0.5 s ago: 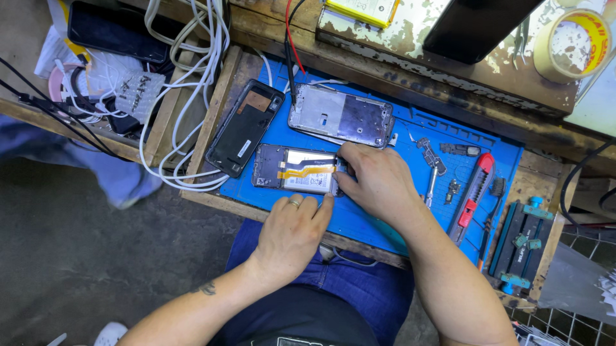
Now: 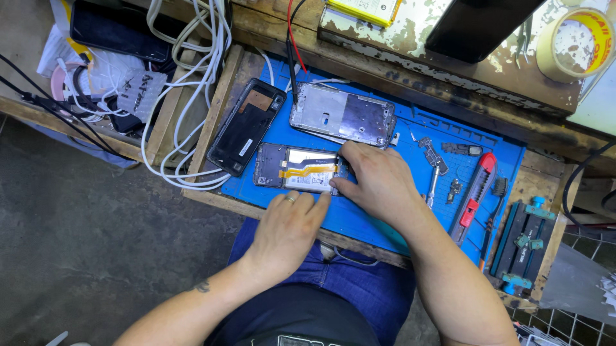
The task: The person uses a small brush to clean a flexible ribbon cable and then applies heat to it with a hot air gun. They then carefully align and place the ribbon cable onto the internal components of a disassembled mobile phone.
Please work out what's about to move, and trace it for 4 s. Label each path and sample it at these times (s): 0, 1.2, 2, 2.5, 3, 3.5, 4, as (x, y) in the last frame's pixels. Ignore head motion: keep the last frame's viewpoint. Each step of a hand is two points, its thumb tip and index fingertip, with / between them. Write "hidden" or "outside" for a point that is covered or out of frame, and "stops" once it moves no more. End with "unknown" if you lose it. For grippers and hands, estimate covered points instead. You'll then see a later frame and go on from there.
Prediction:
left hand: (314, 219)/(325, 194) (302, 199)/(311, 186) (269, 199)/(282, 182) (264, 201)/(268, 180) (270, 200)/(278, 183) (321, 233)/(320, 189) (322, 236)/(322, 189)

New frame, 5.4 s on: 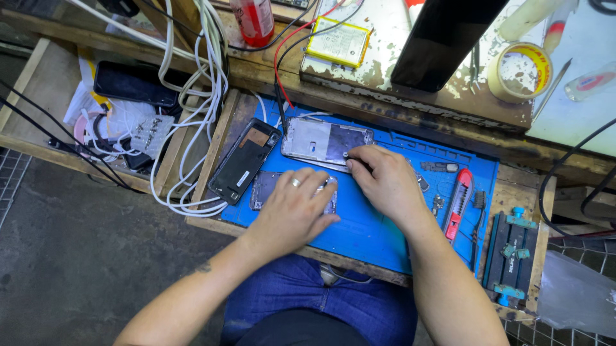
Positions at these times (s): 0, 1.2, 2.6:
left hand: (340, 222)/(339, 187) (452, 220)/(472, 204) (424, 164)/(409, 141)
right hand: (350, 163)/(350, 155) (392, 124)/(397, 129) (416, 135)/(421, 121)

